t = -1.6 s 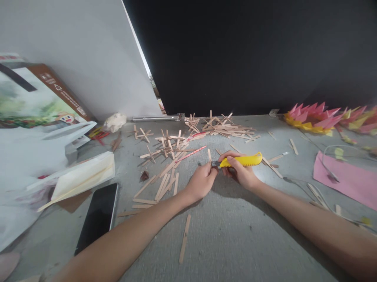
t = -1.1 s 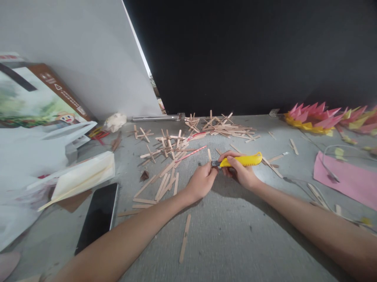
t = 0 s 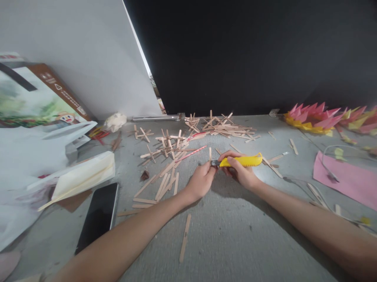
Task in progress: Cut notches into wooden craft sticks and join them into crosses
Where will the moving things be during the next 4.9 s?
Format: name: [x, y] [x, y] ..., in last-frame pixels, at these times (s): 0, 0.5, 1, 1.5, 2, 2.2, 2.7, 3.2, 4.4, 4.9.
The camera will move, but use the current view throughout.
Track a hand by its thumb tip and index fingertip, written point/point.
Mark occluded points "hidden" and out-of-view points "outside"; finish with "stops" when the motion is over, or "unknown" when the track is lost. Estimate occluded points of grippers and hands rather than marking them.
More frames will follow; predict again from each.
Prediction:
right hand: [226, 158]/[221, 162] [227, 157]/[222, 155] [223, 156]/[226, 160] [224, 155]/[223, 159] [224, 155]/[222, 160] [223, 155]/[222, 161] [222, 156]/[222, 161] [223, 156]/[222, 162] stops

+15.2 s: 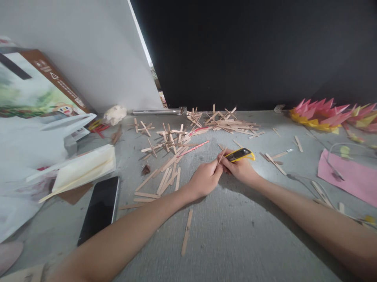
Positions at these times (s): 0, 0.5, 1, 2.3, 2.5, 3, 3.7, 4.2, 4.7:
yellow utility knife: [237, 155] [237, 155] [237, 155] [237, 167] [237, 166] [237, 166] [237, 165] [239, 159] [241, 158]
wooden craft stick: [221, 158] [221, 158] [221, 158] [211, 151] [212, 151] [211, 151] stops
left hand: [222, 165]/[226, 168] [222, 165]/[225, 169] [222, 165]/[225, 170] [216, 156]/[213, 167] [216, 157]/[214, 168] [216, 156]/[214, 166] [215, 158]/[215, 167] [218, 155]/[215, 165] [217, 153]/[217, 163]
right hand: [218, 155]/[220, 163] [218, 156]/[220, 163] [218, 156]/[220, 163] [222, 161]/[218, 155] [222, 161]/[218, 155] [222, 161]/[217, 155] [222, 159]/[218, 155] [225, 154]/[219, 151] [227, 154]/[220, 150]

